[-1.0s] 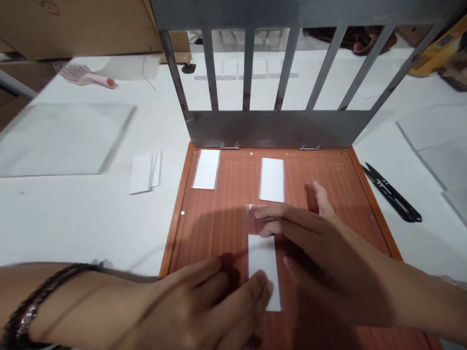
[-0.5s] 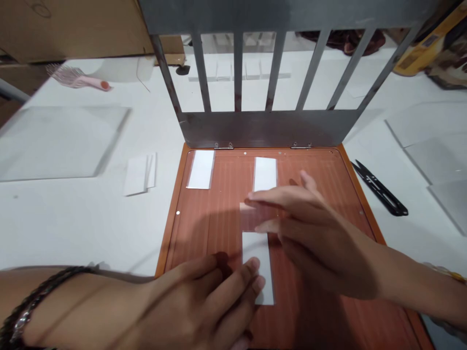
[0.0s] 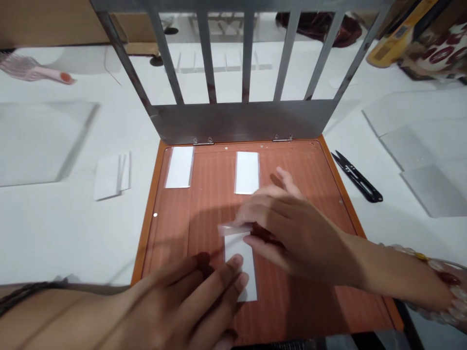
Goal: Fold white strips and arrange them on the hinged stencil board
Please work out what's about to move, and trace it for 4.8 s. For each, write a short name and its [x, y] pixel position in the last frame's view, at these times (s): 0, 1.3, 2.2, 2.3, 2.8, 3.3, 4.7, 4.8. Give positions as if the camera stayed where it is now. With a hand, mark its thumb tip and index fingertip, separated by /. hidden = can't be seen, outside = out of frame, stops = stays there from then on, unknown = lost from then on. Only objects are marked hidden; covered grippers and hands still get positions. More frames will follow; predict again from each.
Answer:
left hand: [233, 327]/[239, 291] [231, 320]/[236, 289] [229, 321]/[240, 289] [228, 322]/[241, 287] [229, 315]/[242, 282] [226, 318]/[241, 286] stops
right hand: [249, 232]/[238, 227] [254, 241]/[235, 237] [264, 243]/[238, 238] [264, 243]/[238, 239] [264, 244]/[241, 241] [267, 238]/[240, 235] stops

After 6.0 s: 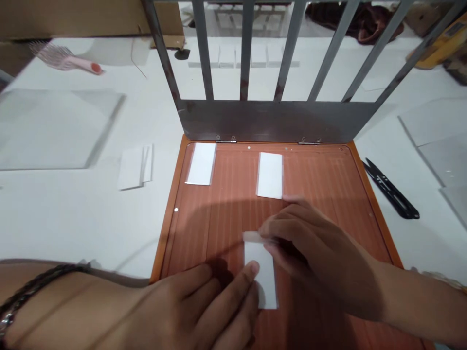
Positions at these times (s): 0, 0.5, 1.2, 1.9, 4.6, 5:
left hand: [244, 335]/[253, 299] [237, 330]/[245, 302] [241, 320]/[252, 290] [244, 317]/[249, 295] unknown
right hand: [272, 240]/[260, 242] [283, 268]/[269, 278] [280, 275]/[270, 281] unknown

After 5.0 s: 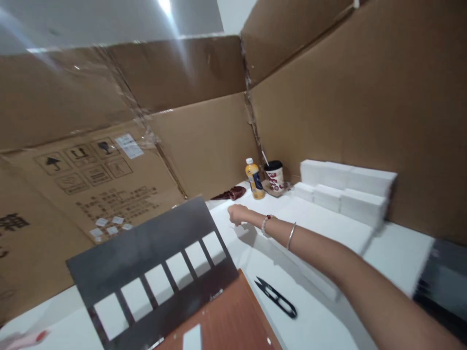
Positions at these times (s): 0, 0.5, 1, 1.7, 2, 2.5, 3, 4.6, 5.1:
white strip in clear sleeve: [193, 339] [193, 339] [193, 339] [193, 339] outside outside outside outside outside

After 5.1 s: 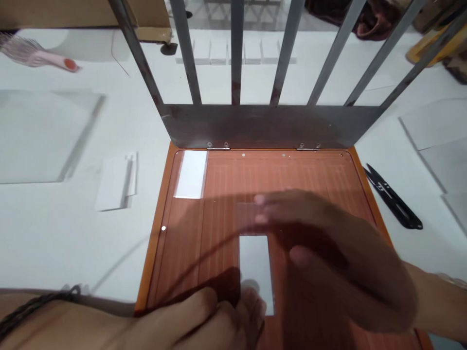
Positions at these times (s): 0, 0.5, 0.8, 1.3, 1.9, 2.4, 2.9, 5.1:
right hand: [296, 244]/[266, 210] [283, 248]/[254, 241] [289, 251]/[256, 239] [285, 254]/[256, 239] [286, 235]/[262, 212] [276, 247]/[249, 236] [287, 276]/[269, 275] [303, 290]/[303, 299]

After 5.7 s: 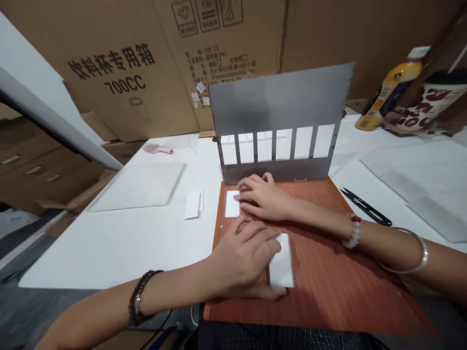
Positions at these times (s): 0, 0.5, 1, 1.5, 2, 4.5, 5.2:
white strip in clear sleeve: [280, 260] [191, 202] stops
white strip in clear sleeve: [233, 203] [231, 214] [236, 220] [267, 215] [271, 220] [279, 263] [279, 254]
left hand: [289, 294]/[276, 256] [191, 210]/[187, 186] [235, 229]/[228, 193] [272, 214]/[259, 199] [271, 217]/[260, 200] unknown
right hand: [242, 203]/[237, 204] [239, 227]/[243, 209] [240, 213]/[242, 203] [283, 205]/[274, 196] [283, 211]/[275, 208] [290, 242]/[283, 252] [289, 228]/[286, 239]

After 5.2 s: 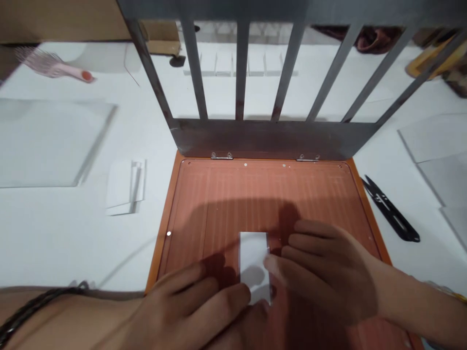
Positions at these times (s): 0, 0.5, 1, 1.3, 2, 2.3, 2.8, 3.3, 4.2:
white strip in clear sleeve: [255, 266] [260, 198] [268, 204] [277, 213] [266, 224] [280, 222] [283, 224] [280, 222] [255, 295]
left hand: [236, 319]/[259, 314] outside/[244, 303] [239, 316]/[243, 288] [231, 294]/[245, 281] [234, 290]/[257, 245] [249, 339]/[268, 245] unknown
right hand: [282, 269]/[271, 270] [287, 221]/[276, 220] [299, 200]/[287, 207] [307, 199]/[294, 204] [310, 235]/[295, 236] [320, 218]/[294, 218] [317, 223]/[295, 222] [318, 228]/[296, 228] [268, 284]/[269, 291]

